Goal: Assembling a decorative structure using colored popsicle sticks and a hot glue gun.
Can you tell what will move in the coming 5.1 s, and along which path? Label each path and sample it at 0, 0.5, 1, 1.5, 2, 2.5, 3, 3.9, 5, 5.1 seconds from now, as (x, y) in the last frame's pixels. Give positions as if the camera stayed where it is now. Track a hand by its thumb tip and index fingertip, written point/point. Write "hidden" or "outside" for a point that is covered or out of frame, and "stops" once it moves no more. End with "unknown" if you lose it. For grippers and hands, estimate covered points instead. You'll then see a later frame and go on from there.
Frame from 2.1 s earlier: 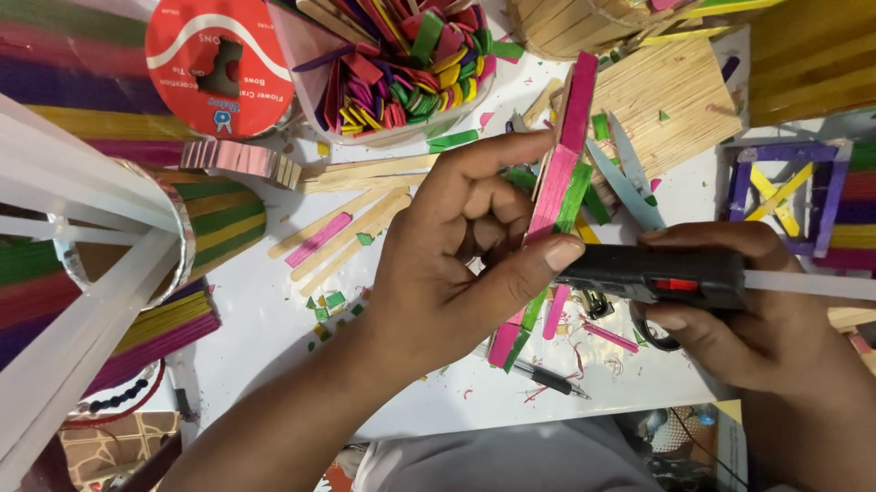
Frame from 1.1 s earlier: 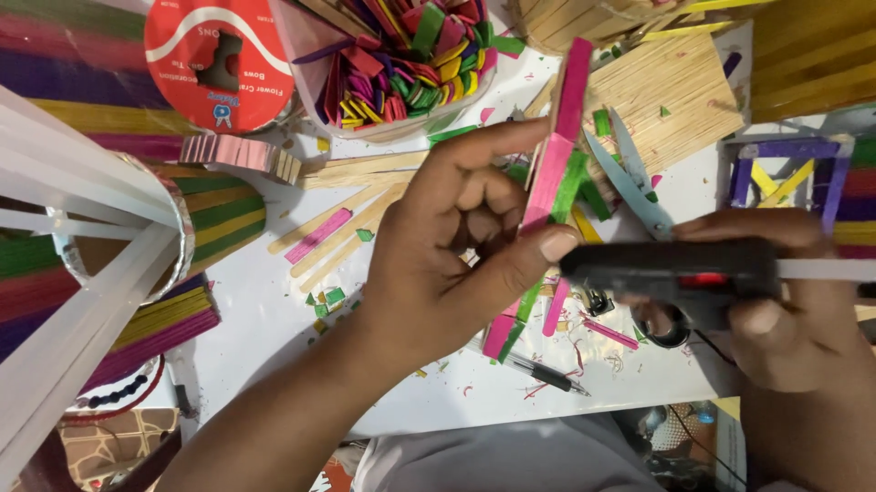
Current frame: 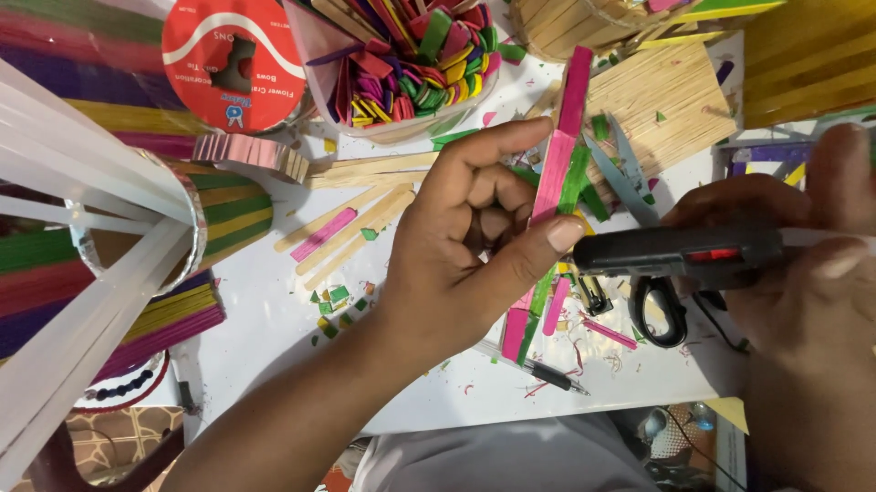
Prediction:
pink and green popsicle stick frame: (554, 200) (548, 190) (545, 184) (549, 187) (549, 186) (551, 186) (555, 186) (560, 190) (566, 195) (567, 195)
black hot glue gun: (684, 254) (661, 252) (657, 255) (664, 252) (667, 251) stops
left hand: (569, 233)/(542, 131) (565, 221)/(532, 119) (561, 217)/(525, 113) (566, 221)/(530, 120) (566, 223)/(531, 121) (568, 225)/(534, 122) (571, 228)/(538, 127) (574, 232)/(543, 128) (580, 237)/(553, 133) (581, 238)/(553, 133)
right hand: (843, 257)/(843, 132) (674, 283)/(678, 189) (668, 284)/(672, 209) (670, 281)/(681, 210) (672, 281)/(688, 210) (672, 288)/(691, 214) (671, 288)/(694, 214) (677, 280)/(703, 213) (671, 285)/(700, 216) (670, 285)/(699, 217)

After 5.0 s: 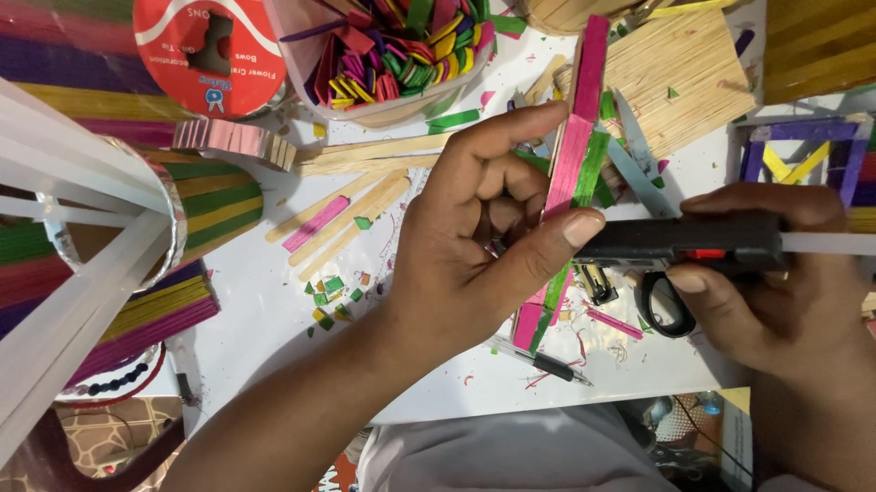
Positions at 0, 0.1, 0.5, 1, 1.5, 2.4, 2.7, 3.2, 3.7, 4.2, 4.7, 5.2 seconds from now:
pink and green popsicle stick frame: (569, 180) (570, 180) (569, 180) (572, 181) (573, 183) (572, 181) (575, 182) (579, 184) (581, 186) (579, 188) (551, 162) (552, 142)
black hot glue gun: (684, 241) (686, 241) (684, 241) (687, 242) (705, 231) (736, 214) (728, 216) (742, 225) (742, 228) (743, 226) (812, 125) outside
left hand: (584, 226)/(555, 112) (586, 227)/(556, 111) (583, 228)/(553, 112) (585, 228)/(554, 113) (586, 229)/(556, 115) (587, 226)/(556, 115) (585, 228)/(557, 117) (591, 232)/(563, 119) (593, 233)/(565, 120) (591, 236)/(566, 122) (563, 227)/(516, 100) (528, 228)/(511, 160)
right hand: (683, 274)/(716, 200) (681, 274)/(714, 201) (683, 276)/(718, 202) (684, 277)/(716, 204) (685, 274)/(723, 196) (689, 261)/(725, 192) (685, 264)/(715, 197) (690, 263)/(730, 195) (685, 262)/(732, 194) (688, 263)/(739, 193) (825, 177)/(821, 161) outside

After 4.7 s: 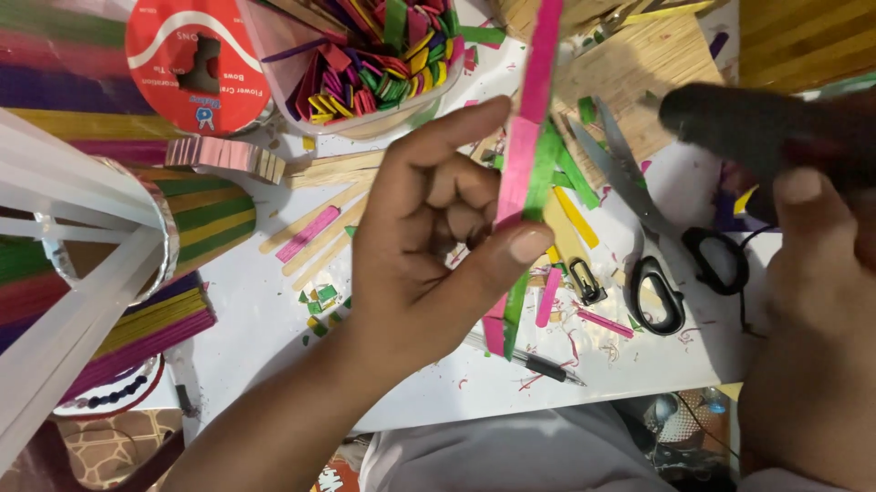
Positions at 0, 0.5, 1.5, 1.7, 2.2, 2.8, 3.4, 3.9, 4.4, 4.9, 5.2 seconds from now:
pink and green popsicle stick frame: (524, 171) (520, 153) (439, 152) (441, 158) (434, 146) (437, 145) (435, 148) (435, 147) (481, 147) (343, 209) (361, 222)
black hot glue gun: (760, 130) outside (873, 117) stops
green popsicle stick: (523, 170) (523, 170) (523, 170) (523, 170) (537, 189) (536, 207) (523, 222) (607, 160) (636, 195) (574, 299) (593, 323)
green popsicle stick: (572, 172) (572, 172) (572, 172) (572, 172) (562, 170) (549, 191) (576, 169) (600, 150) (648, 178) (583, 279) (597, 302)
left hand: (538, 233)/(489, 114) (500, 235)/(485, 171) (453, 272)/(414, 239) (455, 283)/(417, 252) (452, 263)/(414, 225) (450, 257)/(416, 223) (453, 260)/(416, 222) (453, 267)/(417, 231) (476, 268)/(442, 233) (457, 363)/(416, 209) (498, 385)/(371, 119)
right hand: (801, 175)/(799, 159) outside (825, 185)/(841, 211) (810, 200)/(812, 211) (587, 199)/(597, 186) (571, 205)/(568, 182) (551, 215)/(547, 209) (605, 191)/(610, 173) (648, 194)/(661, 107) (610, 290)/(654, 239) (629, 315)/(630, 289)

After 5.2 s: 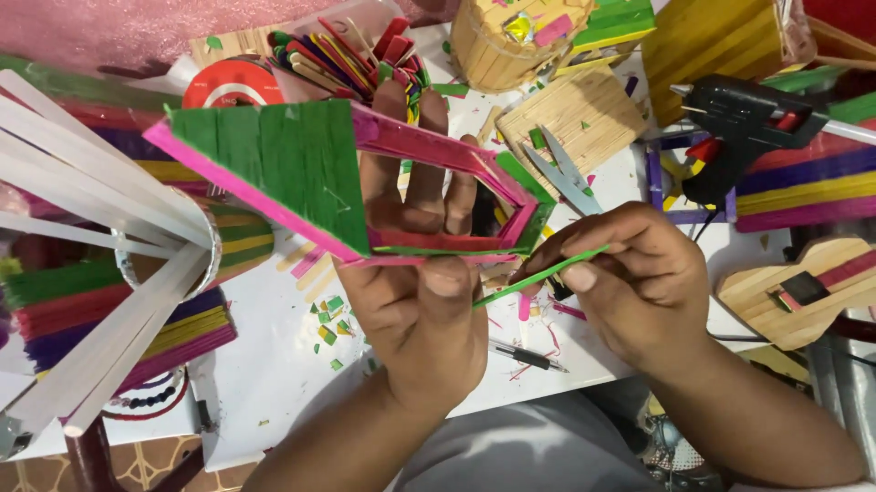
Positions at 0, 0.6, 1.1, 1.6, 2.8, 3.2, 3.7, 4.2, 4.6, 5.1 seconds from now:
pink and green popsicle stick frame: (367, 184) (406, 179) (477, 203) (490, 203) (511, 226) (510, 227) (491, 204) (486, 202) (489, 208) (513, 233)
green popsicle stick: (542, 275) (585, 190) (531, 112) (503, 121) (512, 132) (512, 134) (497, 107) (497, 115) (501, 120) (526, 92)
green popsicle stick: (550, 269) (601, 193) (547, 140) stops
left hand: (457, 265)/(370, 130) (435, 262)/(412, 206) (486, 276)/(456, 190) (507, 268)/(471, 190) (527, 287)/(493, 195) (531, 291)/(492, 199) (514, 267)/(478, 191) (512, 267)/(463, 179) (519, 274)/(474, 182) (540, 310)/(503, 201)
right hand: (571, 270)/(571, 252) (629, 201)/(592, 174) (615, 176)/(593, 173) (560, 222)/(566, 163) (536, 232)/(545, 186) (534, 224)/(536, 195) (522, 226)/(512, 204) (521, 231)/(503, 198) (528, 228)/(515, 198) (536, 208)/(539, 193)

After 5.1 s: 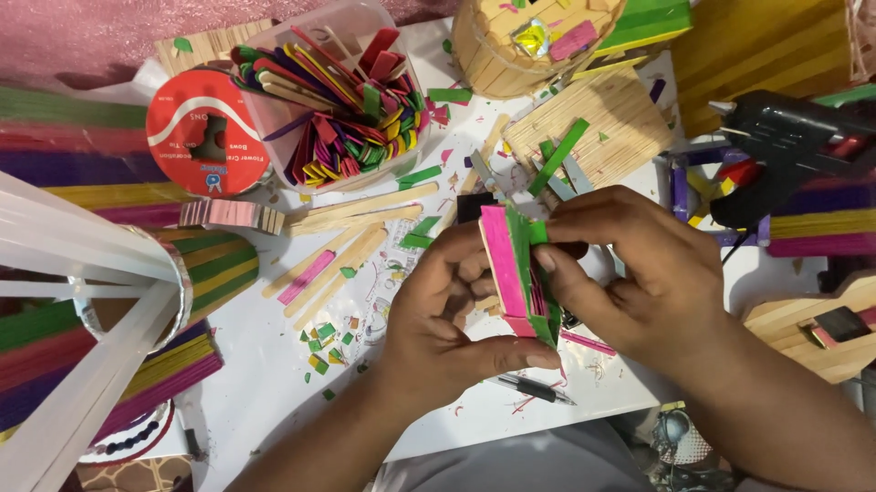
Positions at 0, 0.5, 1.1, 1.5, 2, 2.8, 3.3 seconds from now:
pink and green popsicle stick frame: (517, 277) (513, 265) (506, 264) (496, 255) (498, 259) (474, 265) (473, 301)
green popsicle stick: (539, 249) (535, 244) (532, 247) (524, 245) (527, 248) (505, 232) (511, 253)
left hand: (547, 368)/(507, 240) (546, 361)/(506, 245) (539, 355)/(500, 243) (531, 345)/(487, 232) (530, 354)/(488, 238) (508, 348)/(463, 214) (526, 373)/(466, 254)
right hand: (544, 248)/(548, 231) (545, 256)/(550, 232) (547, 271)/(539, 225) (541, 276)/(526, 215) (543, 276)/(527, 217) (576, 247)/(559, 205) (553, 264)/(555, 250)

